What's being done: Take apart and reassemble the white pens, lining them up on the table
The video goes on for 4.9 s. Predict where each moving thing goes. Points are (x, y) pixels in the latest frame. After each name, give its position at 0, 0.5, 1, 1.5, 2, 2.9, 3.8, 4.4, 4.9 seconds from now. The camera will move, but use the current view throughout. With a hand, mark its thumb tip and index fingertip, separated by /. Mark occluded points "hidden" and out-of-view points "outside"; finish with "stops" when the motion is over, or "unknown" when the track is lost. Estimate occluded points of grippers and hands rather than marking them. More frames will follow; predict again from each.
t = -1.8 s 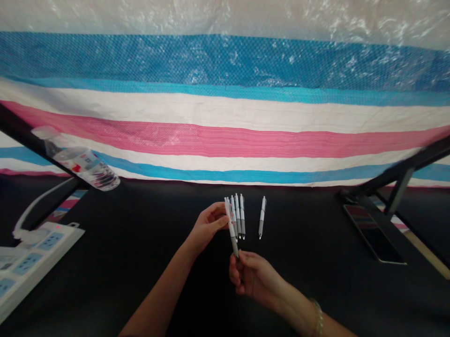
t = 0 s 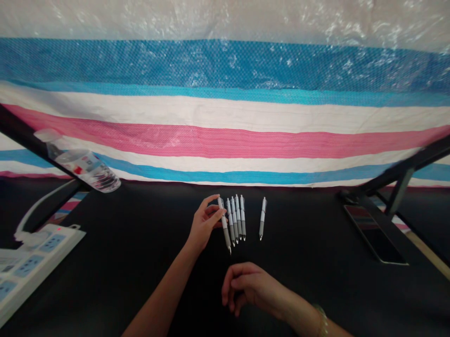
white pen with grey grip: (263, 218) (263, 218) (263, 218) (263, 218) (263, 214) (228, 237) (224, 240) stops
left hand: (226, 210)/(219, 197) (225, 211)/(219, 195) (223, 214)/(222, 202) (223, 214)/(225, 208) (221, 207)/(222, 220) (225, 216)/(228, 223) (223, 216)/(224, 224) stops
right hand: (231, 287)/(226, 293) (228, 296)/(225, 302) (236, 276)/(232, 279) (261, 228)/(268, 238) (271, 222)/(270, 232) (236, 259)/(238, 281) (232, 270)/(227, 275) stops

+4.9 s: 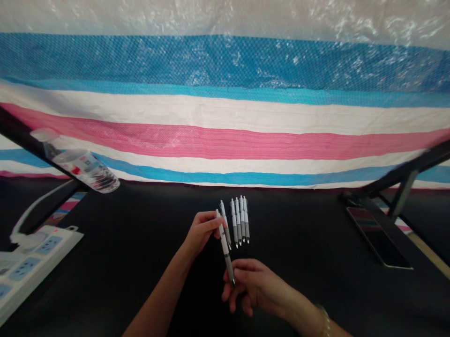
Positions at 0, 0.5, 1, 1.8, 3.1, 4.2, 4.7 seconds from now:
white pen with grey grip: (225, 246) (227, 248) (229, 248) (221, 234) (227, 244) (225, 241) (227, 240)
left hand: (224, 220)/(225, 228) (226, 221)/(226, 229) (226, 220)/(227, 229) (212, 207)/(215, 214) (223, 218)/(226, 227) stops
right hand: (233, 272)/(227, 277) (231, 285)/(235, 279) (231, 280)/(233, 282) (230, 284)/(235, 282) (236, 260)/(227, 270) (230, 270)/(232, 276) (237, 268)/(243, 281)

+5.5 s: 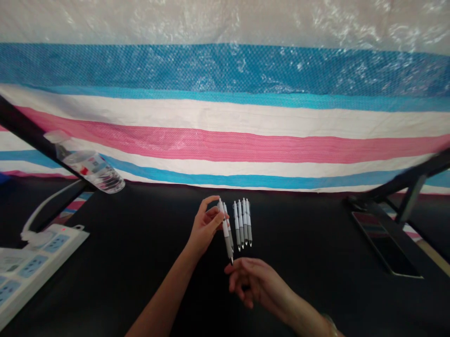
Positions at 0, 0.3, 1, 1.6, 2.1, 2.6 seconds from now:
white pen with grey grip: (229, 227) (229, 227) (229, 227) (229, 227) (229, 227) (249, 230)
white pen with grey grip: (226, 232) (227, 234) (225, 232) (221, 225) (229, 226) (242, 229)
white pen with grey grip: (237, 227) (237, 227) (237, 227) (237, 227) (237, 227) (252, 229)
white pen with grey grip: (240, 225) (240, 225) (240, 225) (240, 225) (240, 225) (256, 227)
white pen with grey grip: (245, 222) (245, 222) (245, 222) (245, 222) (245, 222) (260, 225)
white pen with grey grip: (249, 223) (249, 223) (249, 223) (249, 223) (249, 223) (264, 226)
left hand: (226, 214)/(219, 199) (226, 214)/(219, 203) (224, 212)/(218, 202) (223, 209)/(215, 200) (225, 217)/(224, 213) (241, 230)/(241, 222)
right hand: (240, 258)/(227, 272) (237, 274)/(229, 284) (239, 283)/(230, 291) (238, 284)/(233, 292) (263, 235)/(258, 233) (268, 234)/(261, 224)

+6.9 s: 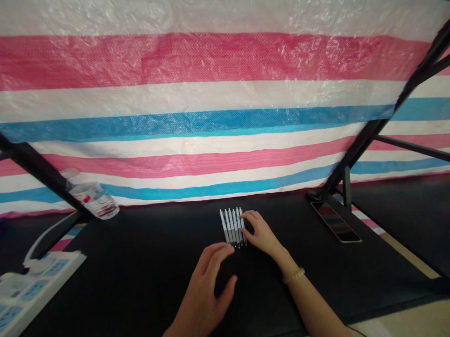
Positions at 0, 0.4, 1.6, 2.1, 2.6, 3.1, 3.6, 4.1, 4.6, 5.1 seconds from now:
white pen with grey grip: (224, 228) (224, 228) (224, 225) (224, 225) (224, 225) (226, 229) (223, 241) (218, 237) (223, 240) (222, 240)
white pen with grey grip: (239, 227) (239, 226) (235, 217) stops
white pen with grey grip: (243, 227) (242, 226) (235, 215) stops
left hand: (226, 279)/(230, 253) (228, 256)/(231, 227) (219, 238)/(226, 229) (219, 236)/(225, 230) (210, 225)/(214, 223) (210, 223)/(213, 220) (225, 225)/(222, 221) (220, 220)/(221, 220) (224, 225)/(224, 229) (222, 224)/(223, 226)
right hand: (244, 229)/(238, 219) (243, 253)/(234, 226) unknown

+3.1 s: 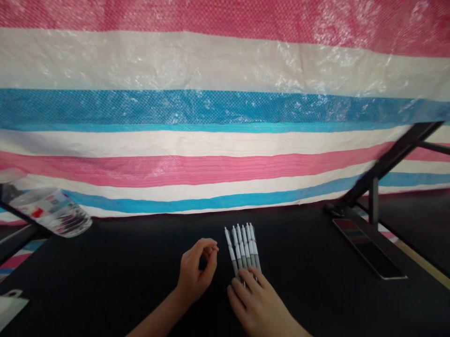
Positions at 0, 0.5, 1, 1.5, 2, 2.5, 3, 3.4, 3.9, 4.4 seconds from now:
white pen with grey grip: (232, 256) (231, 281) (223, 272) (230, 279) (229, 278) (230, 279) (228, 281) (228, 279) (227, 277) (218, 259)
left hand: (213, 252)/(218, 249) (233, 256)/(227, 244) (227, 249)/(228, 247) (234, 259)/(231, 260) (230, 256)/(230, 255) (228, 255)/(229, 254) (228, 254)/(229, 253) (227, 252)/(229, 251) (225, 248)/(224, 246) (213, 235)/(213, 234)
right hand: (231, 298)/(228, 293) outside (238, 301)/(225, 298) (232, 307)/(232, 324) (235, 304)/(224, 315) (236, 304)/(228, 311) (235, 311)/(228, 315) (236, 308)/(226, 317) (230, 332)/(234, 325) outside/(235, 329)

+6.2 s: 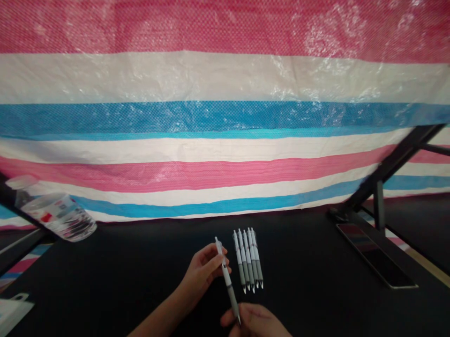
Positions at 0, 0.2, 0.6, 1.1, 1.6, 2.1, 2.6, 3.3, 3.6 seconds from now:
white pen with grey grip: (227, 280) (228, 280) (228, 277) (230, 279) (230, 276) (226, 281) (227, 280) (225, 265) (228, 256)
left hand: (226, 256)/(226, 254) (227, 256)/(227, 255) (226, 256)/(227, 253) (227, 254)/(230, 252) (230, 254)/(232, 246) (228, 255)/(223, 240) (227, 254)/(221, 240) (228, 245)/(222, 231) (229, 240)/(229, 229)

